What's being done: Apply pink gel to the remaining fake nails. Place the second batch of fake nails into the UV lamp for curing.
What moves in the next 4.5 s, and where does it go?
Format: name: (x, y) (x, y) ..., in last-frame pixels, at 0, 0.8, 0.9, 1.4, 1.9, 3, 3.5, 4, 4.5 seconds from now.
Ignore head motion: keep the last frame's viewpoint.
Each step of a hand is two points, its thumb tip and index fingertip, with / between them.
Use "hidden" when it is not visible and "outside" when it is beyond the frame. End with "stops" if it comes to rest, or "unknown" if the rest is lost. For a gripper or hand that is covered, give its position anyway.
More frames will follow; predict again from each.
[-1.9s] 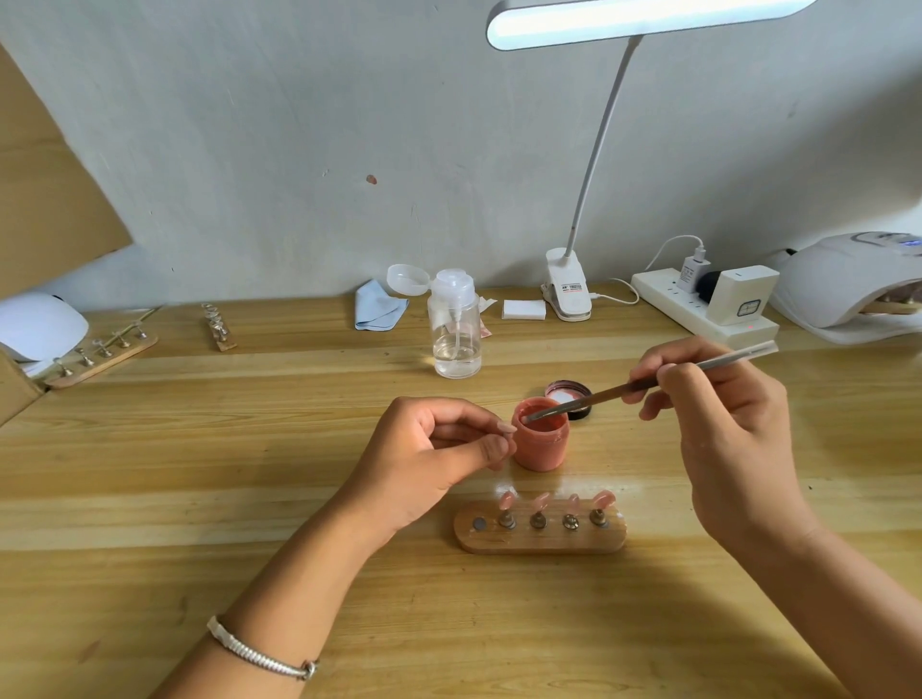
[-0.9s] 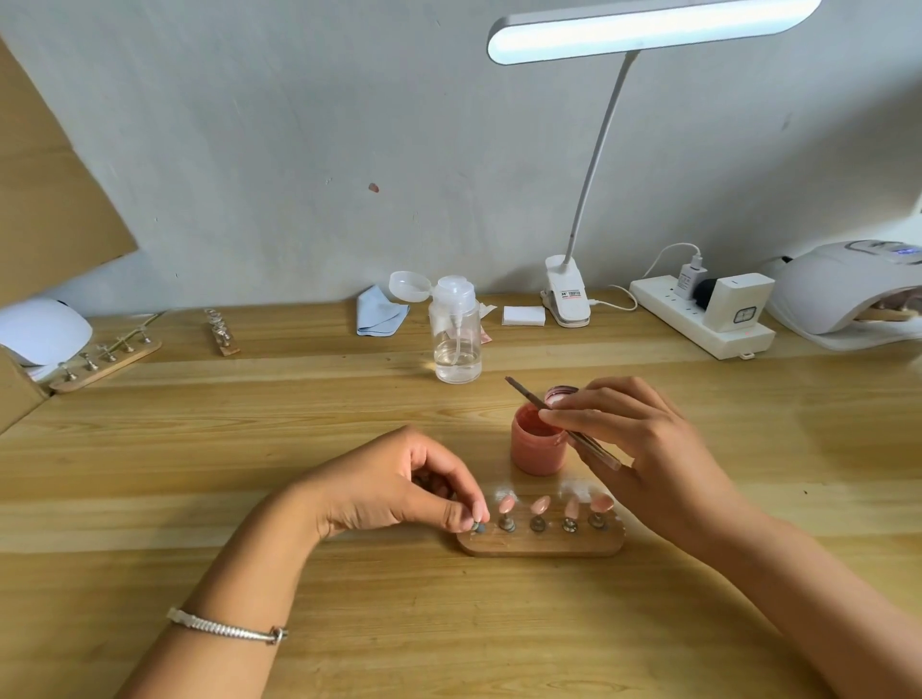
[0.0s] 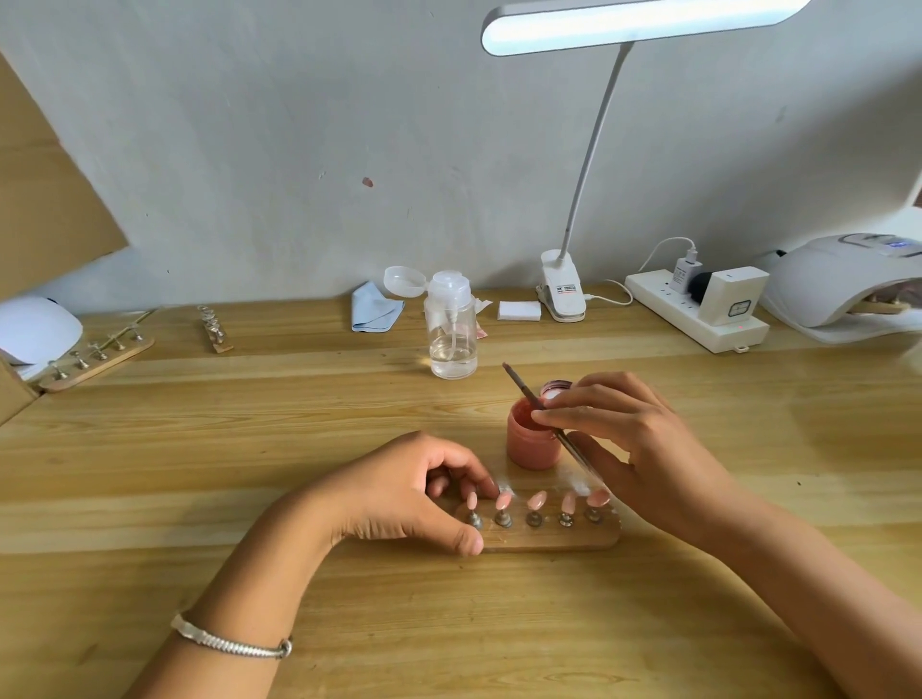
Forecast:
thin nail gel brush: (549, 419) (522, 366) stops
rounded wooden nail holder: (536, 529) hidden hidden hidden (810, 377) (819, 373) (825, 366) (824, 368) (813, 379)
wooden holder with pink nails: (879, 306) (879, 306) (879, 306) (890, 312) (902, 319) outside outside outside outside
fake nail on metal stand: (473, 510) hidden hidden hidden (759, 389) (766, 386) (772, 381) (770, 382) (759, 393)

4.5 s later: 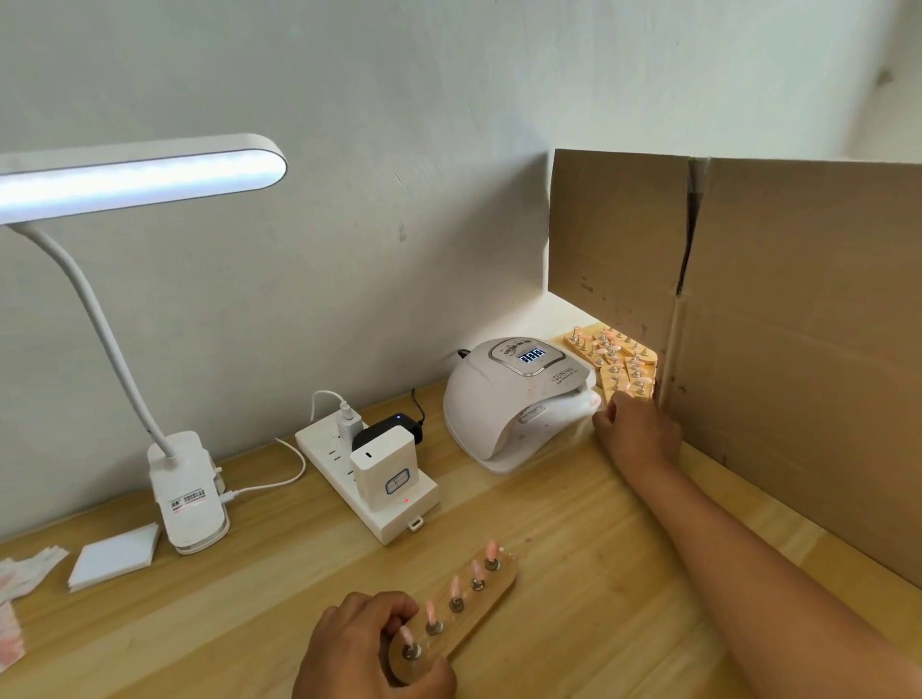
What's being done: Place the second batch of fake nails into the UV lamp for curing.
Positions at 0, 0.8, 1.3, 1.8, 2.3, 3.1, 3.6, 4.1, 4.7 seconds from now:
rounded wooden nail holder: (457, 614) (456, 615) (472, 631) (570, 433) (548, 423) hidden hidden hidden hidden
left hand: (451, 666)/(440, 607) (449, 650)/(439, 605) (451, 664)/(439, 600) (466, 657)/(431, 568) (464, 680)/(438, 562) (469, 686)/(443, 608) (463, 683)/(430, 576) unknown
right hand: (608, 405)/(612, 420) (605, 401)/(625, 394) (519, 625)/(473, 550) (586, 458)/(604, 445) (538, 435)/(545, 411) (535, 359)/(507, 323) (467, 532)/(511, 575) unknown

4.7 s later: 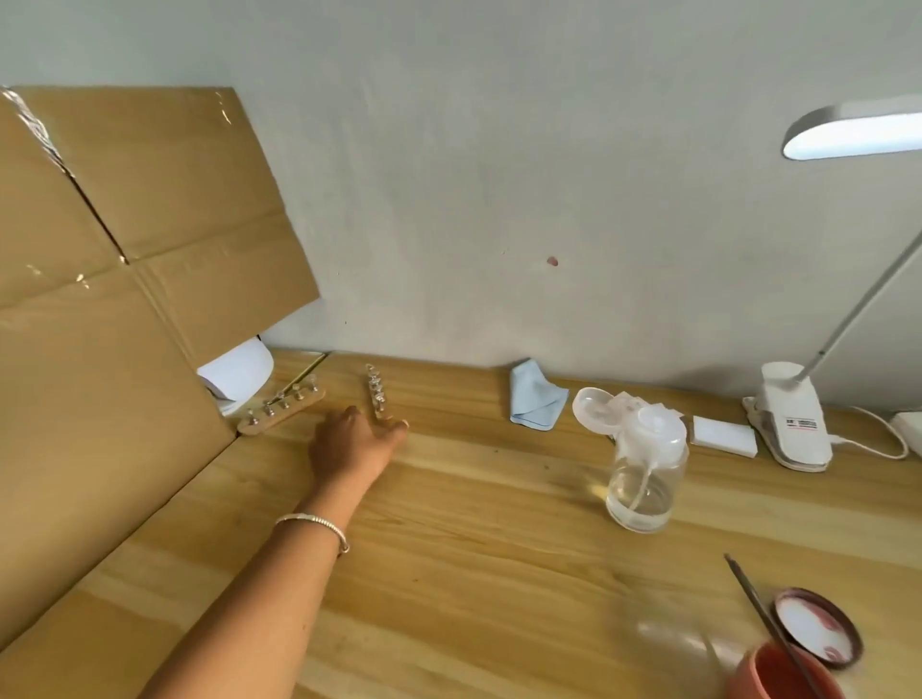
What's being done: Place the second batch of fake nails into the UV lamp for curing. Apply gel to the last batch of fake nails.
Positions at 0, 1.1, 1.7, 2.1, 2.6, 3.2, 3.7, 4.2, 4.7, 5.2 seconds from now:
thin nail gel brush: (781, 637) (781, 637) (770, 673) (850, 667) outside outside (911, 640) (904, 644) outside outside
rectangular wooden nail holder: (377, 398) outside outside outside outside stops

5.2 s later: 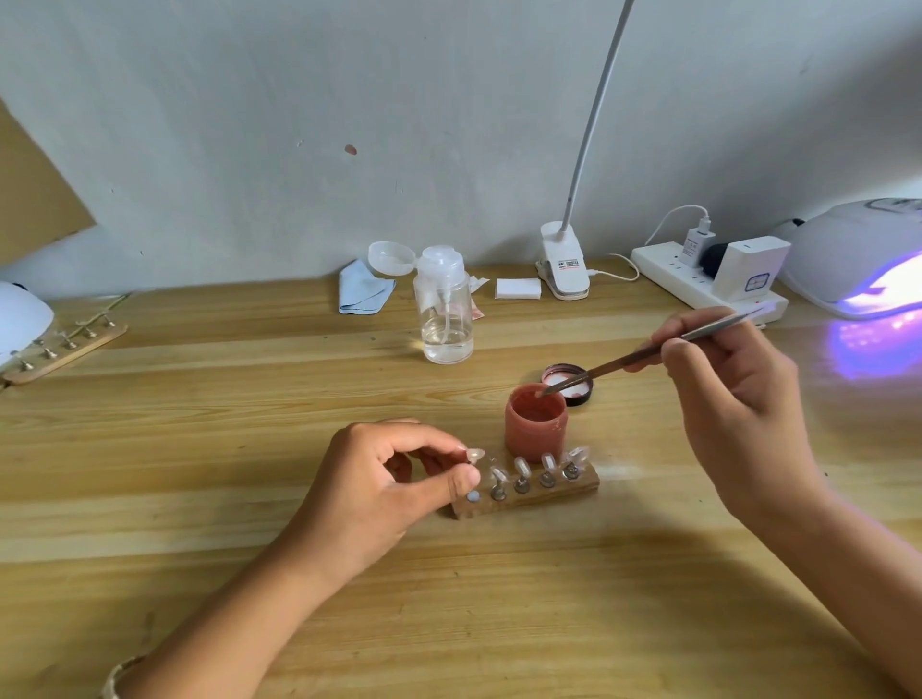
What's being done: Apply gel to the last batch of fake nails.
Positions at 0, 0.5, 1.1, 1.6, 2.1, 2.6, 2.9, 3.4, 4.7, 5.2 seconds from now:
thin nail gel brush: (651, 350) (603, 377) (602, 383) (608, 381) (618, 373) (605, 375) (619, 377) (606, 383) (639, 362) (644, 355)
fake nail on metal stand: (474, 458) (470, 451) (470, 449) (470, 446) (467, 442) (468, 444) (468, 443) (468, 448) (472, 480) (474, 492)
left hand: (480, 473)/(477, 459) (483, 468)/(481, 446) (484, 470)/(482, 448) (482, 464)/(481, 445) (482, 462)/(478, 441) (482, 462)/(483, 441) (479, 463)/(481, 443) (481, 468)/(482, 440) (486, 491)/(487, 470) (486, 501)/(483, 488)
right hand: (671, 346)/(659, 341) (618, 375)/(606, 374) (614, 379)/(602, 377) (617, 378)/(607, 376) (625, 373)/(616, 369) (619, 373)/(609, 372) (627, 374)/(617, 373) (617, 376)/(607, 374) (655, 350)/(652, 350) (658, 344)/(655, 343)

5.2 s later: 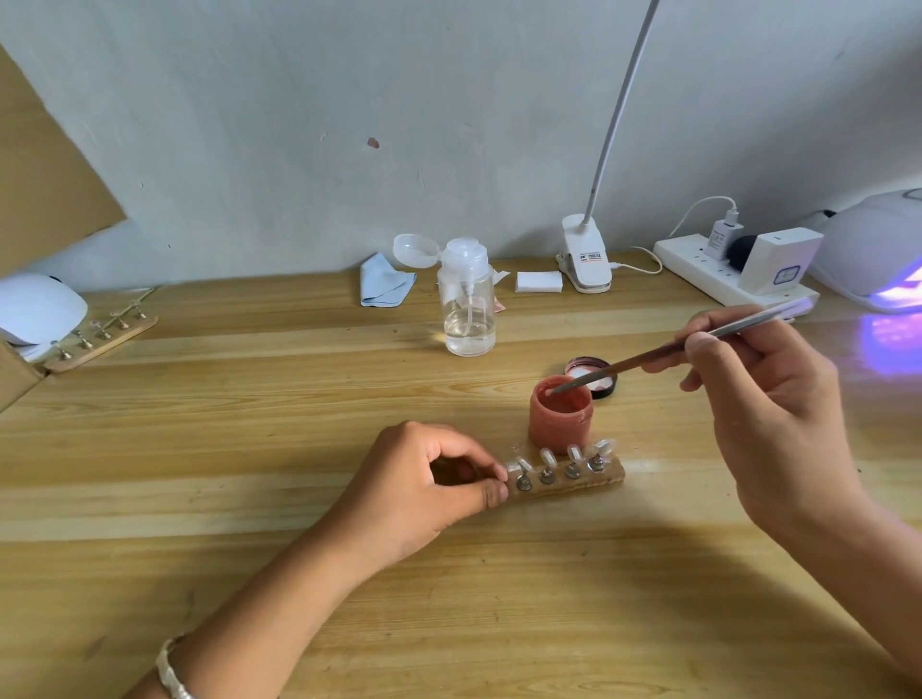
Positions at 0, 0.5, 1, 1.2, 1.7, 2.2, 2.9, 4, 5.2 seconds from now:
thin nail gel brush: (674, 347) (645, 359) (674, 344) (697, 336) (649, 368) (657, 364) (665, 367) (643, 374) (685, 350)
fake nail on metal stand: (523, 476) (523, 469) (530, 477) (523, 454) (510, 424) (507, 423) (507, 424) (511, 430) (533, 469)
left hand: (511, 491)/(509, 479) (533, 485)/(523, 462) (529, 481)/(533, 468) (524, 463)/(524, 455) (511, 440)/(511, 427) (509, 439)/(506, 423) (508, 439)/(509, 421) (511, 441)/(509, 425) (535, 480)/(539, 469)
right hand: (688, 336)/(686, 335) (634, 362)/(634, 368) (674, 343)/(670, 344) (712, 327)/(709, 325) (660, 367)/(652, 362) (670, 360)/(664, 356) (671, 361)/(666, 358) (654, 371)/(641, 365) (712, 339)/(702, 332)

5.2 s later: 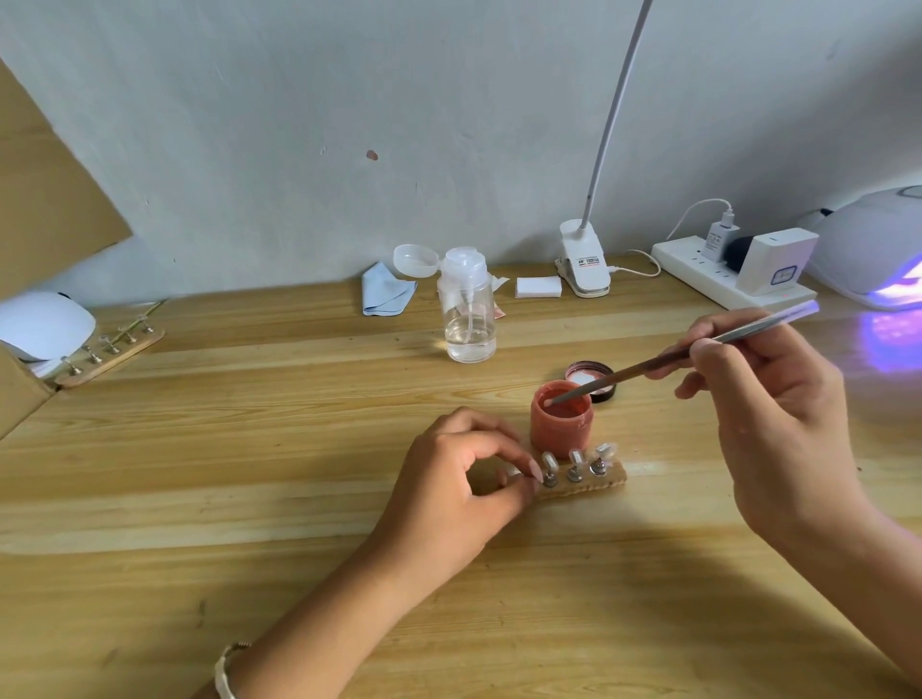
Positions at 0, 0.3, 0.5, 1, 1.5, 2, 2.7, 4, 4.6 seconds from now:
thin nail gel brush: (680, 355) (686, 351) (701, 342) (658, 358) (629, 376) (700, 335) (665, 362) (664, 366) (692, 356)
fake nail on metal stand: (550, 470) (550, 470) (550, 470) (551, 468) (553, 466) (535, 431) (534, 421) stops
left hand: (537, 484)/(540, 474) (538, 489)/(536, 472) (559, 498)/(550, 457) (568, 485)/(549, 466) (569, 476)/(559, 467) (545, 441)/(542, 430) (544, 435)/(535, 431) stops
right hand: (705, 343)/(695, 337) (704, 340)/(699, 341) (702, 334)/(702, 335) (655, 356)/(656, 360) (615, 387)/(617, 379) (722, 331)/(712, 325) (684, 355)/(670, 353) (681, 363)/(663, 358) (706, 352)/(697, 348)

